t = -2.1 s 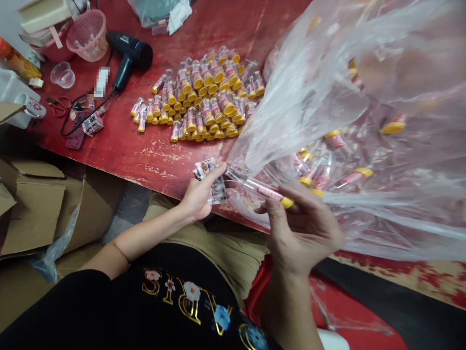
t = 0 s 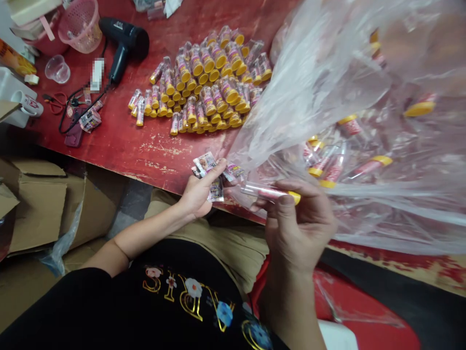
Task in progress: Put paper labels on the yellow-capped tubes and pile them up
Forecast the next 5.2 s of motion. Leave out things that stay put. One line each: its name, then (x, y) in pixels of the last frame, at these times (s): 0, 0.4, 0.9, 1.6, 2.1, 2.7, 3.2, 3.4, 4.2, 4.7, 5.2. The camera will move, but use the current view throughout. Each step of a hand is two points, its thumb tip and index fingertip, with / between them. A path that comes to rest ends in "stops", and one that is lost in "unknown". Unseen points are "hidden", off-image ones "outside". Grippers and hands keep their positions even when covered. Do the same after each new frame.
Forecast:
stack of printed labels: (211, 174) (214, 169) (217, 169) (217, 177) (213, 181) (197, 176) (166, 169) (178, 166) (210, 166) (209, 170) (211, 177)
yellow-capped tube: (271, 193) (265, 190) (248, 196) (242, 189) (239, 178) (219, 169) (187, 118) hidden hidden hidden hidden
yellow-capped tube: hidden hidden hidden hidden hidden hidden hidden hidden (338, 156) (271, 186) (260, 178)
left hand: (232, 159)/(228, 166) (242, 164)/(229, 166) (248, 172)/(232, 172) (255, 181)/(238, 182) (249, 178)/(235, 181) (220, 164)/(212, 156) (172, 156)/(172, 151) (186, 149)/(181, 154) (237, 147)/(224, 153) (226, 138)/(224, 152) (237, 149)/(225, 162)
right hand: (283, 193)/(279, 188) (265, 200)/(275, 181) (249, 210)/(257, 199) (236, 204)/(250, 181) (246, 192)/(252, 185) (229, 178)/(231, 171) (178, 124)/(178, 129) (188, 160)/(196, 167) (306, 153)/(320, 159) (250, 189)/(278, 174) (265, 193)/(275, 174)

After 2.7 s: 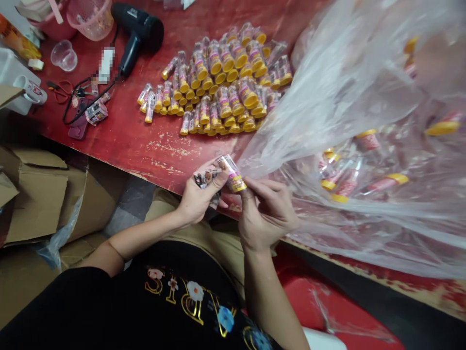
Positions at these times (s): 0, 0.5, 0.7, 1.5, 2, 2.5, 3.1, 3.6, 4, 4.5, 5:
stack of printed labels: (208, 180) (173, 168) (187, 167) (222, 170) (220, 174) (222, 182) (224, 180) (223, 187) (207, 177) (187, 170) (216, 169)
yellow-capped tube: (232, 174) (200, 118) hidden hidden hidden hidden hidden hidden hidden hidden hidden
yellow-capped tube: hidden hidden hidden (357, 170) (288, 197) (276, 187) (249, 186) (252, 180) (235, 165) hidden hidden
left hand: (235, 170)/(224, 160) (180, 156)/(181, 151) (196, 150)/(191, 154) (254, 153)/(237, 158) (243, 143)/(237, 157) (255, 155)/(238, 167) (262, 169)/(240, 178) (266, 187)/(246, 186) (236, 165)/(229, 171) (201, 158)/(199, 155) (241, 152)/(230, 158)
right hand: (241, 184)/(245, 178) (190, 123)/(189, 128) (198, 162)/(206, 169) (323, 164)/(337, 171) (265, 199)/(295, 185) (281, 204)/(293, 185) (245, 210)/(256, 187) (257, 190)/(260, 189) (243, 172)/(248, 172) (257, 111)/(249, 97) unknown

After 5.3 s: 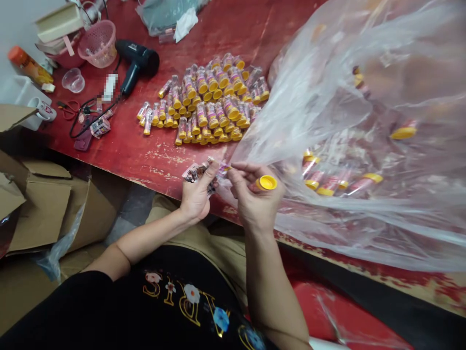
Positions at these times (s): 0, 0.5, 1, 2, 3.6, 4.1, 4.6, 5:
stack of printed labels: (201, 177) (209, 184) (214, 187) (210, 181) (221, 175) (227, 170) (213, 175) (219, 179)
yellow-capped tube: (265, 185) (285, 186) (264, 196) (234, 178) hidden hidden hidden hidden
yellow-capped tube: hidden hidden hidden hidden (365, 161) (285, 186) (284, 195) (265, 208)
left hand: (224, 156)/(212, 170) (229, 153)/(221, 170) (228, 156)/(230, 168) (248, 180)/(229, 174) (254, 163)/(232, 166) (261, 160)/(239, 160) (238, 151)/(220, 168) (247, 163)/(233, 174)
right hand: (229, 166)/(233, 166) (284, 191)/(293, 178) (252, 202)/(277, 191) (239, 190)/(241, 186) (326, 160)/(335, 165) (264, 168)/(255, 168) (263, 203)/(289, 181) (258, 210)/(271, 187)

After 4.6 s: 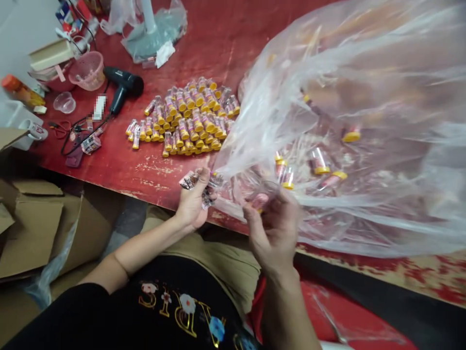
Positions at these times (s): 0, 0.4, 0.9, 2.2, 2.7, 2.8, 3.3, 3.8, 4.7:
stack of printed labels: (198, 185) (203, 188) (202, 188) (180, 176) (200, 177) (197, 179) (194, 185) (198, 186) (197, 183)
yellow-capped tube: (261, 199) (244, 212) (230, 195) (202, 121) hidden hidden hidden hidden hidden
yellow-capped tube: (288, 176) (288, 176) (288, 176) (288, 176) (304, 179) (311, 177) (236, 188) (231, 187) (223, 185)
left hand: (216, 163)/(204, 178) (224, 173)/(216, 183) (233, 189)/(222, 187) (185, 163)/(188, 162) (212, 165)/(208, 166) (214, 166)/(208, 167) (208, 167)/(201, 171) (209, 165)/(204, 172) (226, 180)/(217, 174)
right hand: (245, 208)/(264, 187) (240, 215)/(244, 193) (239, 215)/(244, 193) (204, 122)/(203, 114) (299, 175)/(307, 175) (298, 170)/(305, 167) (214, 181)/(224, 180) unknown

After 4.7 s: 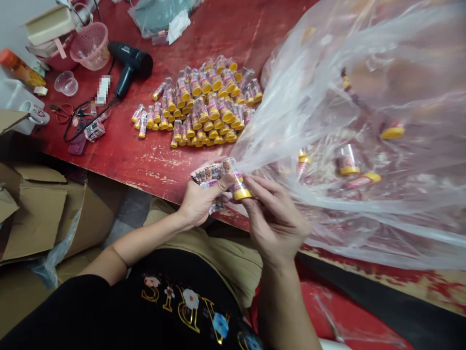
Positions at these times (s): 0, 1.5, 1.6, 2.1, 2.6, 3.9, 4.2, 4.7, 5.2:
stack of printed labels: (208, 177) (178, 166) (189, 168) (208, 179) (193, 176) (205, 187) (209, 186) (203, 181) (207, 184)
yellow-capped tube: (302, 167) hidden hidden (261, 173) (224, 186) (260, 195) (266, 201) (237, 193) (231, 190)
left hand: (244, 176)/(230, 168) (191, 150)/(191, 146) (199, 153)/(198, 153) (227, 158)/(223, 162) (217, 161)/(206, 165) (227, 163)/(219, 175) (230, 166)/(218, 176) (230, 168)/(217, 173) (238, 180)/(225, 179)
right hand: (240, 199)/(247, 182) (290, 117)/(291, 112) (311, 140)/(318, 143) (264, 170)/(267, 172) (212, 191)/(219, 181) (260, 198)/(274, 187) (265, 206)/(279, 194) (243, 213)/(250, 197) (236, 211)/(247, 193)

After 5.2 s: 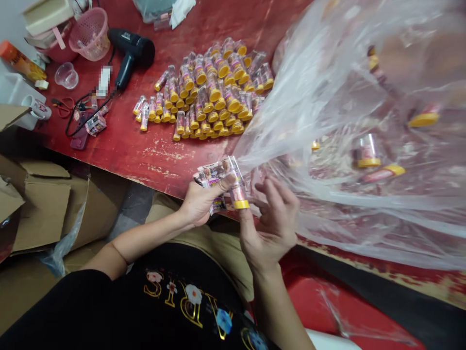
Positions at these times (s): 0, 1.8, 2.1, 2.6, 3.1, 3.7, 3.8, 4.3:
stack of printed labels: (210, 178) (152, 164) (173, 159) (168, 168) (192, 176) (195, 176) (195, 176) (202, 181)
yellow-capped tube: hidden (335, 175) (217, 172) (209, 170) (217, 178) (233, 192) (237, 193) (229, 186)
left hand: (243, 174)/(229, 172) (159, 152)/(158, 150) (180, 159)/(171, 151) (188, 160)/(180, 166) (215, 152)/(202, 171) (225, 168)/(213, 170) (226, 170)/(214, 171) (235, 193)/(222, 185)
right hand: (240, 206)/(252, 187) (328, 171)/(332, 171) (199, 173)/(204, 171) (192, 169)/(198, 168) unknown

